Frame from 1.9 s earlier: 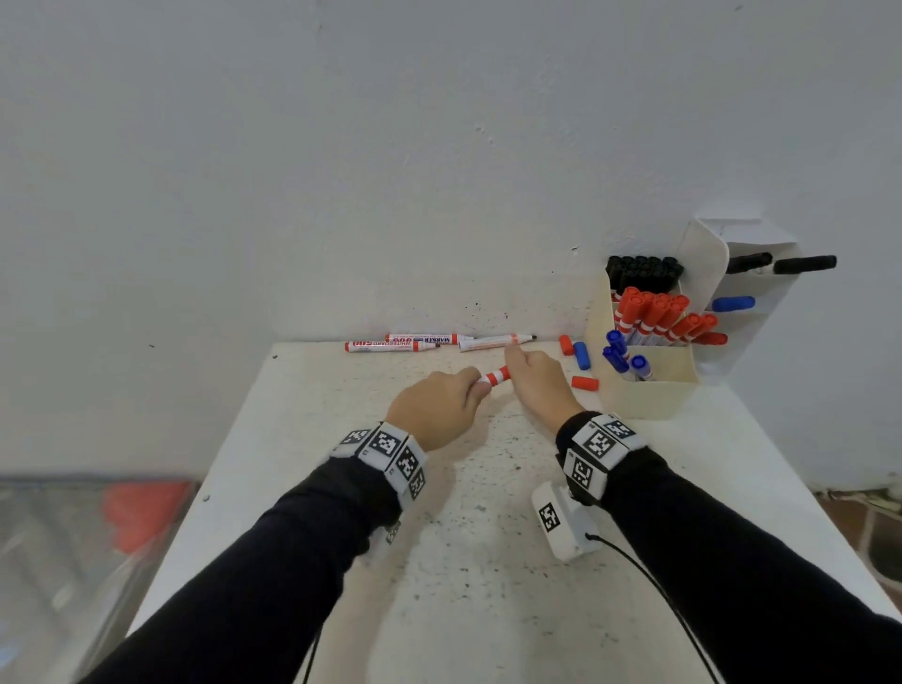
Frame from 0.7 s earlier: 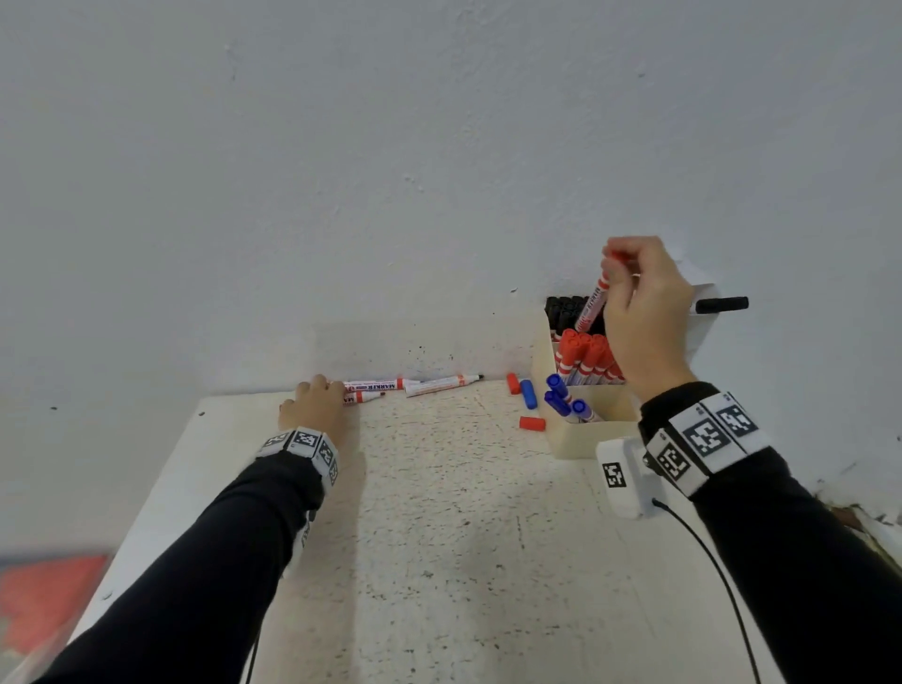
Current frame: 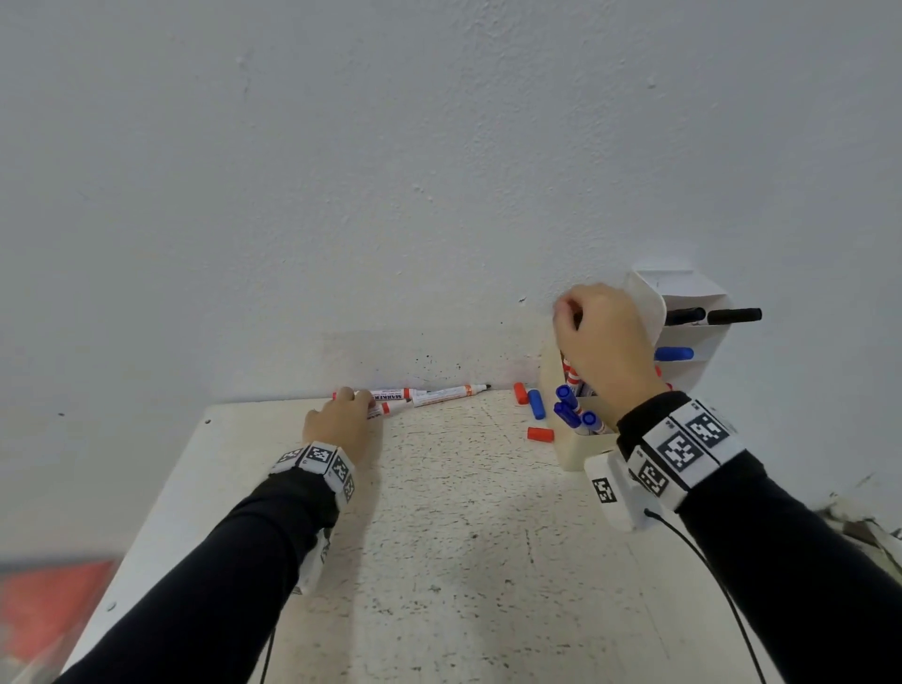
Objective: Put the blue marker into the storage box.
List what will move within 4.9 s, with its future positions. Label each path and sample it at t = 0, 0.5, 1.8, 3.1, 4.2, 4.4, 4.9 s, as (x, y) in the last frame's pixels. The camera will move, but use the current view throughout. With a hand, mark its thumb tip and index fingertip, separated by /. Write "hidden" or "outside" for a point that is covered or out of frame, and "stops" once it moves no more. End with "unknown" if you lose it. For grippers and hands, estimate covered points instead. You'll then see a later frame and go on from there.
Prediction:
red and white marker: (381, 409) (399, 412) (424, 410) (603, 281) (620, 303) (600, 335) hidden
red and white marker: (389, 395) (389, 395) (389, 395) (387, 405) (399, 400) (399, 400) (405, 405)
red marker cap: (540, 434) hidden (450, 407) (632, 253) (643, 267) (615, 311) hidden
left hand: (369, 410)/(370, 397) (391, 423)/(396, 400) (434, 414)/(427, 423) (372, 399)/(374, 389) (384, 398)/(380, 396) (385, 398)/(381, 397) (387, 404)/(384, 402)
right hand: (563, 296)/(558, 309) (506, 438)/(508, 420) (446, 387)/(446, 408) (633, 250)/(618, 234) (648, 265)/(632, 256) (607, 307)/(603, 297) (505, 450)/(493, 445)

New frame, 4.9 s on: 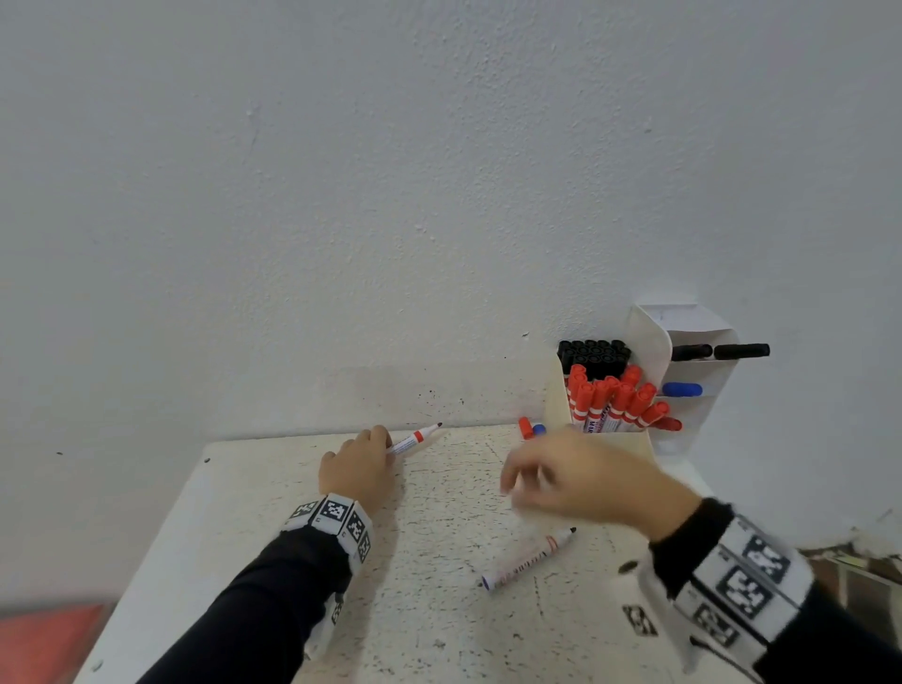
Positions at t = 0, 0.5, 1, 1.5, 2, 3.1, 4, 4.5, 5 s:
red and white marker: (407, 443) (412, 442) (420, 450) (428, 452) (430, 448) (470, 443) (625, 355) hidden hidden
white marker with blue tip: (528, 558) (502, 572) (484, 458) (495, 476) (495, 476) hidden (548, 479) (534, 448) (449, 436)
red marker cap: (526, 427) (526, 427) (526, 427) (507, 424) (488, 420) (481, 432) (646, 317) hidden hidden
left hand: (389, 442)/(386, 439) (395, 446)/(393, 440) (406, 453)/(403, 445) (413, 453)/(410, 444) (414, 449)/(414, 441) (475, 435)/(446, 476) (526, 476)/(554, 457) (513, 441)/(522, 427) (444, 430)/(438, 435)
right hand: (511, 494)/(499, 489) (510, 575)/(491, 555) (490, 443)/(491, 432) (513, 449)/(513, 427) (500, 431)/(476, 413) (485, 394)/(493, 434) (637, 310)/(632, 308) (595, 362)/(591, 371) (465, 397)/(456, 399)

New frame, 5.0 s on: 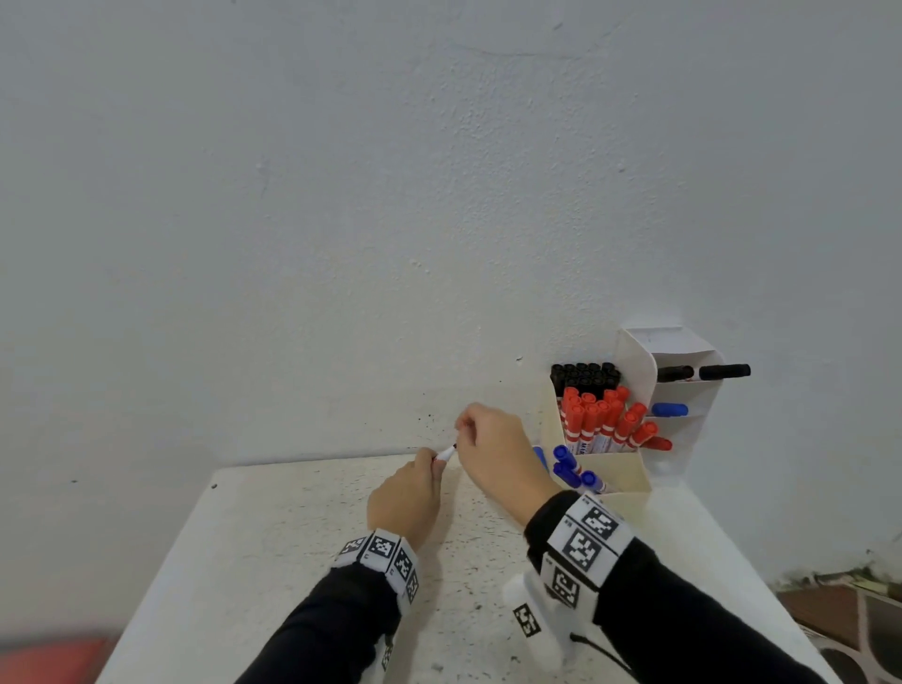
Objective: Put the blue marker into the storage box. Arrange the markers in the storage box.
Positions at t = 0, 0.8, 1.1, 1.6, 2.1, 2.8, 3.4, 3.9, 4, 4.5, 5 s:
white marker with blue tip: (443, 457) (432, 473) (431, 472) (441, 476) (453, 479) (460, 487) (460, 477) (677, 446) (754, 437) (718, 410) (686, 409)
blue marker cap: (540, 456) (501, 459) (486, 460) (466, 466) (463, 475) (471, 482) (478, 459) (716, 433) (790, 426) (726, 408) (688, 409)
left hand: (442, 453)/(436, 458) (434, 468)/(430, 462) (423, 468)/(428, 452) (439, 470)/(443, 466) (453, 481)/(442, 511) (468, 488)/(450, 519) (468, 478)/(469, 498) (474, 544)/(451, 505) (473, 546)/(452, 504) (475, 547)/(452, 505) (492, 529)/(476, 495)
right hand: (460, 420)/(452, 422) (510, 480)/(520, 450) (497, 468)/(480, 452) (463, 457)/(457, 462) (463, 458)/(455, 473) (472, 445)/(487, 479) (458, 443)/(475, 452) (699, 432)/(692, 411) (780, 423)/(767, 403) (716, 407)/(721, 391) (672, 457)/(664, 445)

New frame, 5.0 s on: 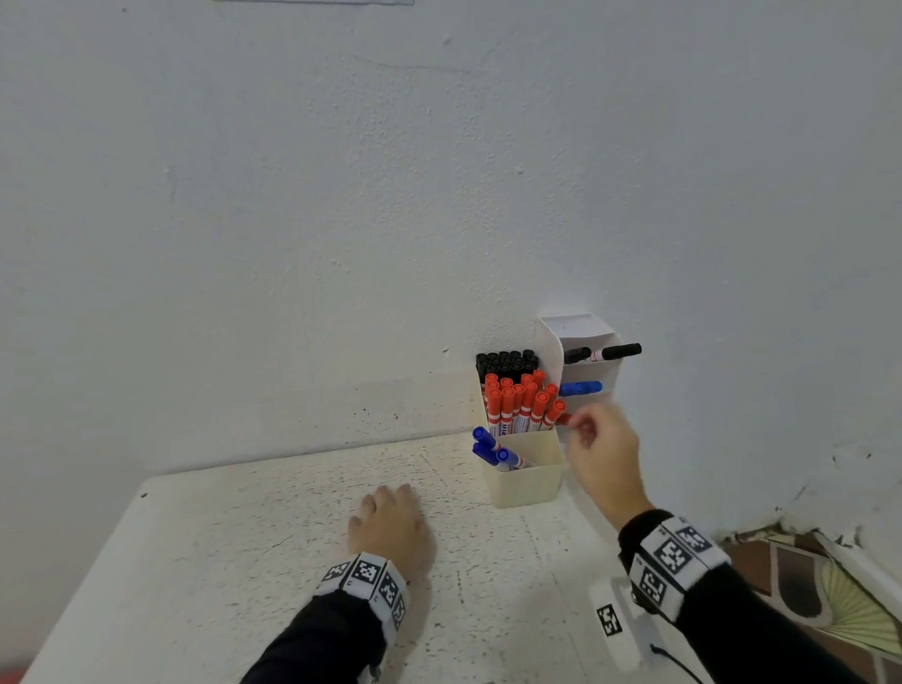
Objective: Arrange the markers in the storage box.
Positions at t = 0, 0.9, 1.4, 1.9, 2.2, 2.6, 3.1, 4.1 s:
bunch of blue-capped markers: (493, 450) (522, 441) (516, 452) (511, 455) (511, 455) (511, 455) (511, 455) (529, 451)
left hand: (421, 511)/(408, 481) (498, 448)/(504, 414) (497, 466)/(509, 426) (488, 425)/(490, 397) (492, 423)/(486, 396) (492, 421)/(486, 384) (494, 421)/(491, 387) (509, 476)/(501, 457)
right hand: (578, 430)/(569, 419) (524, 451)/(521, 440) (565, 441)/(552, 420) (535, 400)/(531, 382) (531, 400)/(543, 386) (537, 409)/(536, 379) (542, 407)/(533, 386) (533, 472)/(522, 437)

